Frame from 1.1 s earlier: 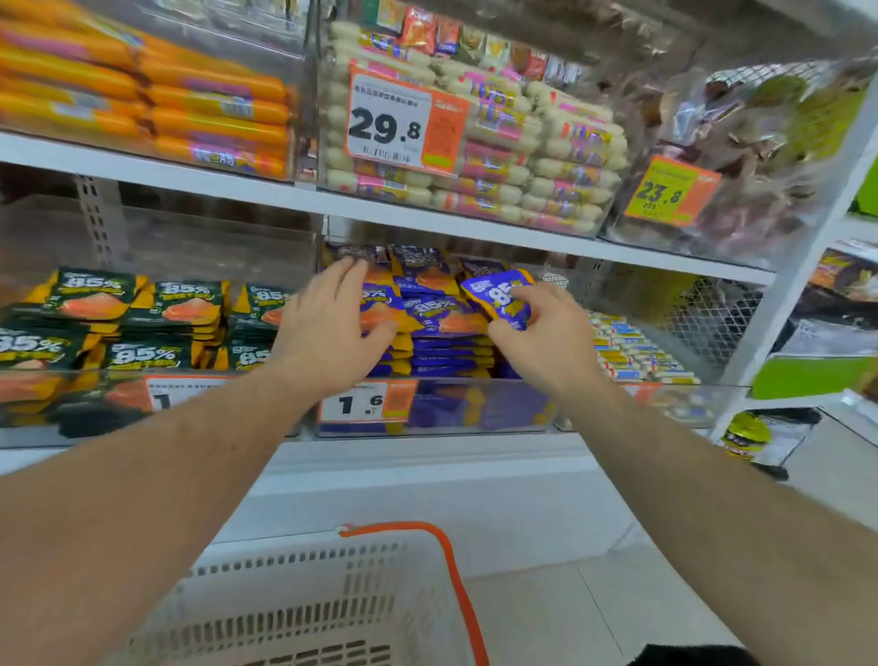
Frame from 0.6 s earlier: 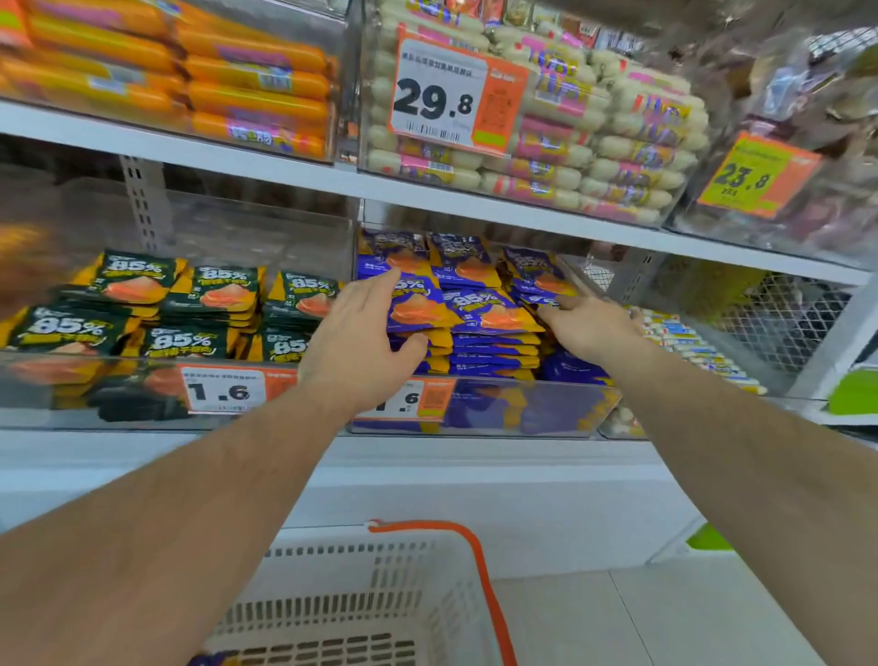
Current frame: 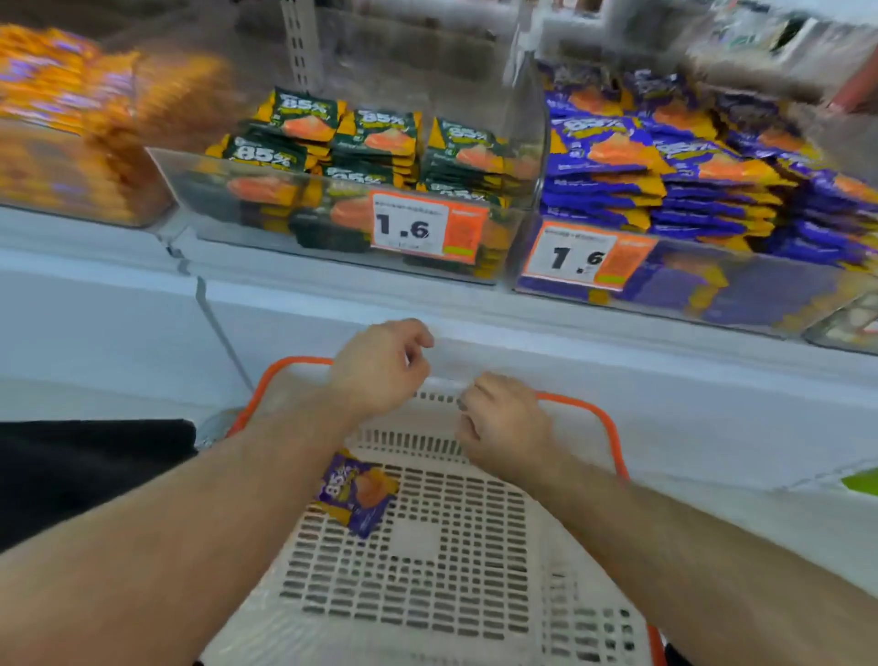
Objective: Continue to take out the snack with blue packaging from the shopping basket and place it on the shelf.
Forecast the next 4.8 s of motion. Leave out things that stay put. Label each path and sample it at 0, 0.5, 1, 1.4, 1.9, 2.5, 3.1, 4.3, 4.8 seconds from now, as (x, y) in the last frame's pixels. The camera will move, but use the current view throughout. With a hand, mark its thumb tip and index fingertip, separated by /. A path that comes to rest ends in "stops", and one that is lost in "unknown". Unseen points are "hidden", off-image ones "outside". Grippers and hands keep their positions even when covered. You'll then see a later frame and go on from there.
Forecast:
blue 85% snack packet: (354, 492) (347, 489) (355, 492) (426, 435) (558, 360) (705, 85) (574, 63) (598, 87) (586, 83)
left hand: (417, 353)/(430, 342) (369, 393)/(375, 386) (351, 407)/(361, 401) (402, 399)/(381, 394) (511, 313)/(519, 315) (556, 65)/(561, 54) (536, 93)/(555, 70) (616, 106)/(604, 73) (655, 86)/(621, 63)
right hand: (465, 415)/(469, 415) (362, 479)/(379, 472) (367, 489)/(377, 481) (452, 444)/(442, 440) (523, 389)/(560, 340) (654, 141)/(688, 115) (562, 58)/(569, 62) (703, 93)/(698, 106) (750, 105)/(738, 122)

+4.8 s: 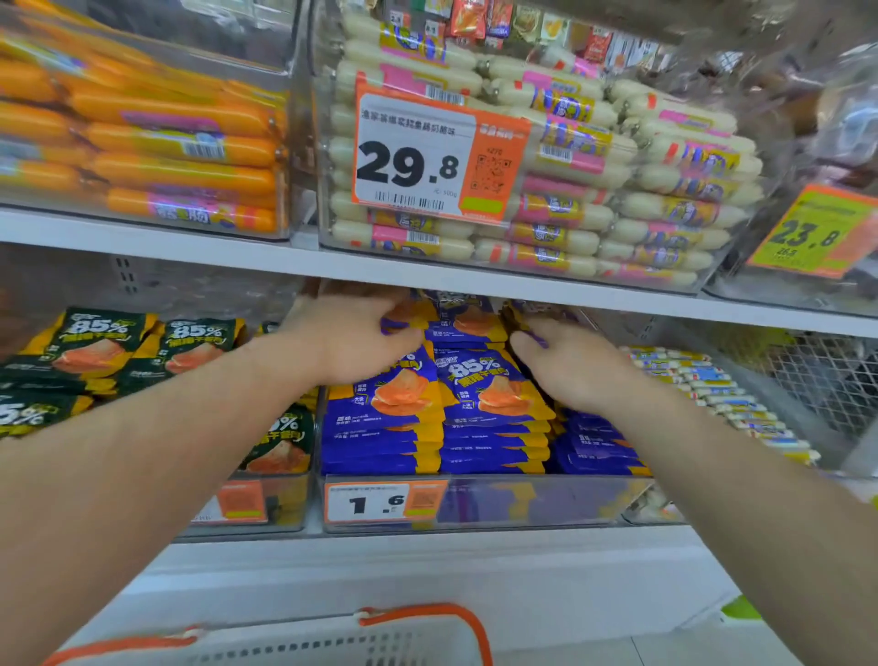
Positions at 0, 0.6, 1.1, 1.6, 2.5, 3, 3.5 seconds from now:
left hand: (427, 329)/(408, 294) (438, 412)/(432, 358) (441, 409)/(435, 355) (251, 380)/(258, 326) (39, 436)/(9, 480) (11, 446)/(68, 457) (36, 409)/(77, 370)
right hand: (515, 331)/(519, 333) (475, 402)/(468, 364) (558, 371)/(553, 359) (313, 353)/(311, 336) (85, 467)/(134, 405) (44, 529)/(106, 441) (134, 371)/(161, 335)

